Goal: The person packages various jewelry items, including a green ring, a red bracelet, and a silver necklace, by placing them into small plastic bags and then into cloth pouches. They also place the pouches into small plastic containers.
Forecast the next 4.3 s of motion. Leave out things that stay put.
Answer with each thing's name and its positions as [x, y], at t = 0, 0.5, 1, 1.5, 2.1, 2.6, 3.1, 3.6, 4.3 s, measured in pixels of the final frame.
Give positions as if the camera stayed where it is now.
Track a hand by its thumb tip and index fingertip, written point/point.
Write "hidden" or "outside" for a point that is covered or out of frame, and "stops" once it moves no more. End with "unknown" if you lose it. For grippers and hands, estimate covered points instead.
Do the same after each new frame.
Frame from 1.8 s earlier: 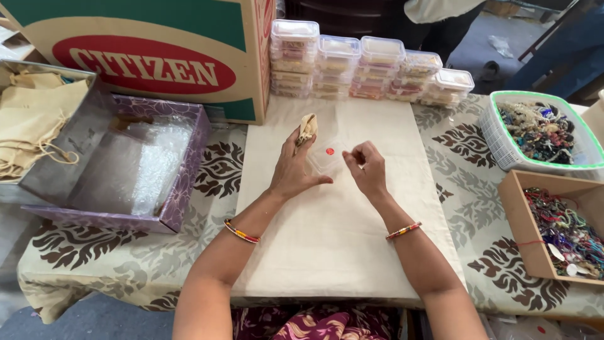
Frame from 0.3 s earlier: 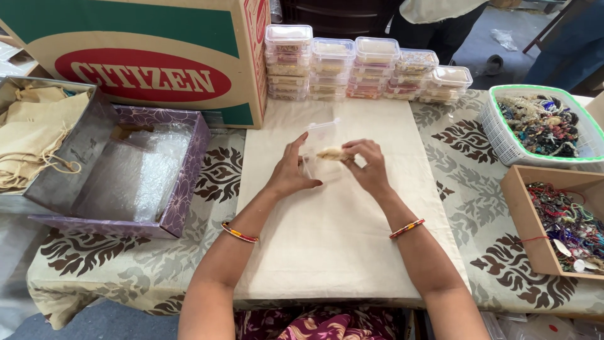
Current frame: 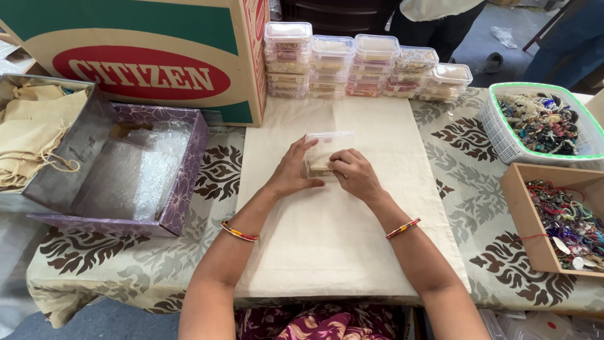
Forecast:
clear plastic container with red sticker: [327, 156] [328, 160] [329, 160] [327, 159] [325, 163] [330, 162] [342, 33] [337, 35] [337, 35]
left hand: [322, 186]/[314, 139] [321, 177]/[320, 167] [321, 182]/[319, 163] [316, 173]/[319, 157] [314, 173]/[311, 140] [316, 170]/[320, 153] [325, 171]/[319, 137] [325, 173]/[323, 143] [264, 154]/[261, 140]
right hand: [335, 171]/[332, 167] [327, 181]/[330, 172] [329, 176]/[324, 166] [333, 172]/[335, 159] [339, 174]/[343, 146] [343, 169]/[338, 155] [354, 53]/[353, 33] [340, 52]/[348, 28] [474, 148]/[478, 142]

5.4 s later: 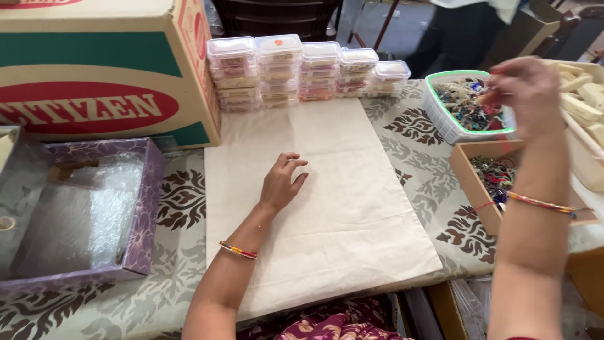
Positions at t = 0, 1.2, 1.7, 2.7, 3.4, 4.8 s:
red bracelet: [493, 104] [297, 161] [301, 172] [289, 164] [286, 159] [294, 165]
left hand: [305, 176]/[304, 165] [292, 157]/[300, 157] [295, 165]/[298, 165] [289, 169]/[292, 165] [286, 162]/[288, 163] [137, 192]/[120, 174]
right hand: [496, 81]/[496, 78] [303, 154]/[307, 155] [303, 159]/[302, 154] [294, 165]/[294, 162] [294, 164]/[292, 156] [296, 164]/[299, 162]

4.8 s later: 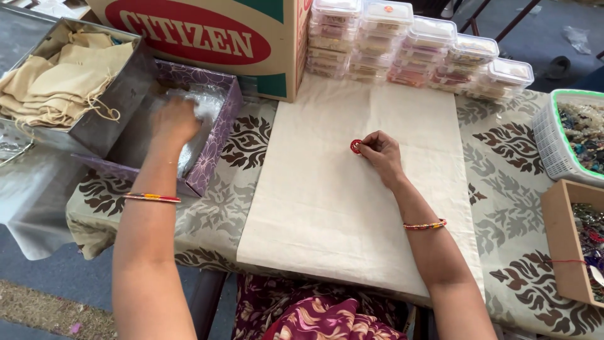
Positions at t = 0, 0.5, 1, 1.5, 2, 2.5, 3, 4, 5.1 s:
red bracelet: [357, 146] [357, 148] [380, 135] [365, 142] [361, 141] [346, 150] [345, 156] [342, 138] [355, 153]
small clear plastic bag: hidden hidden hidden [316, 123] [333, 122] [324, 126] [321, 125] [324, 136] [353, 131]
left hand: [208, 127]/[199, 106] [248, 93]/[247, 79] [346, 138]/[350, 132] [354, 156]/[347, 141] [345, 144]/[345, 142] [339, 141]/[345, 140] [341, 143]/[347, 140] [332, 174]/[337, 143] [344, 151]/[353, 130]
right hand: [358, 146]/[363, 144] [358, 147]/[362, 146] [382, 132]/[388, 132] [370, 140]/[375, 138] [365, 143]/[369, 141] [349, 153]/[351, 149] [348, 155]/[353, 148] [346, 167]/[347, 147] [389, 119]/[393, 115]

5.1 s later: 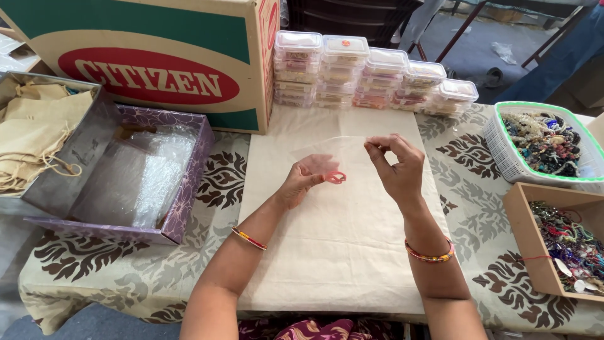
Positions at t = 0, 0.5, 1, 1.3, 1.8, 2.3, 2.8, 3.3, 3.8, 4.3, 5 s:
red bracelet: [335, 177] [322, 175] [315, 172] [316, 172] [308, 167] [307, 150] [311, 167] [311, 162] [326, 172] [325, 178] [334, 167]
small clear plastic bag: [332, 157] [329, 164] [334, 164] [334, 167] [332, 164] [331, 151] [333, 159] [336, 155] [341, 144] [327, 169] [330, 165]
left hand: [325, 177]/[330, 155] [322, 168]/[325, 163] [312, 159]/[314, 151] [313, 162]/[316, 156] [305, 159]/[311, 158] [309, 153]/[308, 148] [312, 161]/[311, 152] [309, 154]/[310, 154] [329, 169]/[322, 154] [321, 166]/[317, 164] [314, 163]/[317, 163]
right hand: [366, 144]/[370, 141] [353, 149]/[360, 131] [356, 148]/[357, 145] [357, 151]/[355, 145] [360, 154]/[357, 154] [359, 149]/[360, 147] [358, 154]/[357, 146] [372, 142]/[366, 147] [335, 162]/[338, 161] [332, 166]/[330, 164] [327, 169]/[324, 166]

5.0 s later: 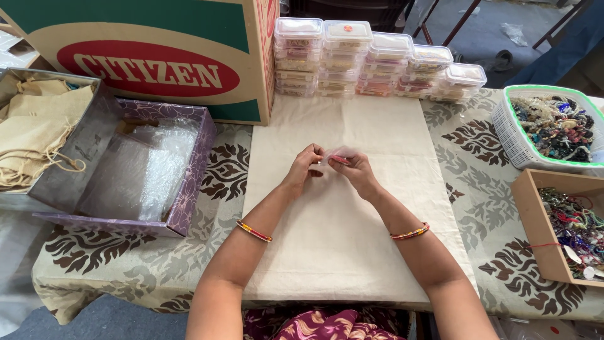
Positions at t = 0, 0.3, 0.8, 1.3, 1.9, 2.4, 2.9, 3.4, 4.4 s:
red bracelet: [339, 160] [331, 162] [327, 170] [320, 159] [326, 157] [323, 159] [328, 163] [339, 163] [342, 167]
small clear plastic bag: [335, 158] [332, 150] [328, 168] [324, 160] [326, 157] [323, 159] [327, 163] [338, 164] [341, 167]
beige drawstring cloth pouch: hidden hidden hidden hidden hidden hidden [33, 125] [31, 122] [287, 130]
left hand: [319, 156]/[322, 157] [325, 154]/[323, 152] [320, 160]/[320, 157] [310, 152]/[315, 152] [323, 156]/[321, 148] [323, 157]/[325, 150] [322, 143]/[318, 119] [52, 149]/[11, 127] [252, 115]/[252, 112]
right hand: [332, 162]/[329, 159] [336, 160]/[334, 154] [336, 158]/[333, 159] [328, 166]/[328, 157] [330, 163]/[329, 152] [330, 159]/[325, 152] [333, 156]/[329, 154] [346, 156]/[342, 155] [350, 160]/[345, 157]

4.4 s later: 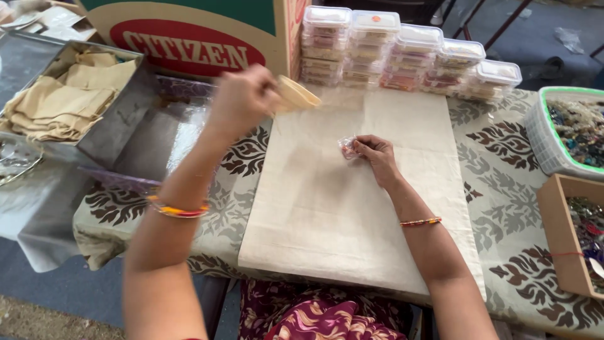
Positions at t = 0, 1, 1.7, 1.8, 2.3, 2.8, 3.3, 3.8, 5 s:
red bracelet: [349, 148] [348, 135] hidden hidden hidden hidden hidden hidden hidden
small clear plastic bag: [348, 148] [346, 135] hidden hidden hidden hidden hidden hidden hidden
beige drawstring cloth pouch: [293, 95] [332, 119] [330, 121] [329, 119] [328, 122] [322, 129] [328, 130] stops
left hand: [267, 85]/[268, 83] [329, 144]/[329, 140] [326, 151]/[337, 138] [326, 151]/[337, 140] [319, 147]/[333, 140] [317, 149]/[315, 129] [309, 137]/[308, 136] [314, 146]/[309, 142] [286, 142]/[285, 139]
right hand: [357, 142]/[353, 139] [357, 139]/[358, 136] [338, 155]/[337, 152] [337, 155]/[335, 150] [320, 158]/[326, 149] [334, 160]/[346, 149] [356, 146]/[359, 145] [375, 144]/[377, 142] [377, 146]/[381, 143]

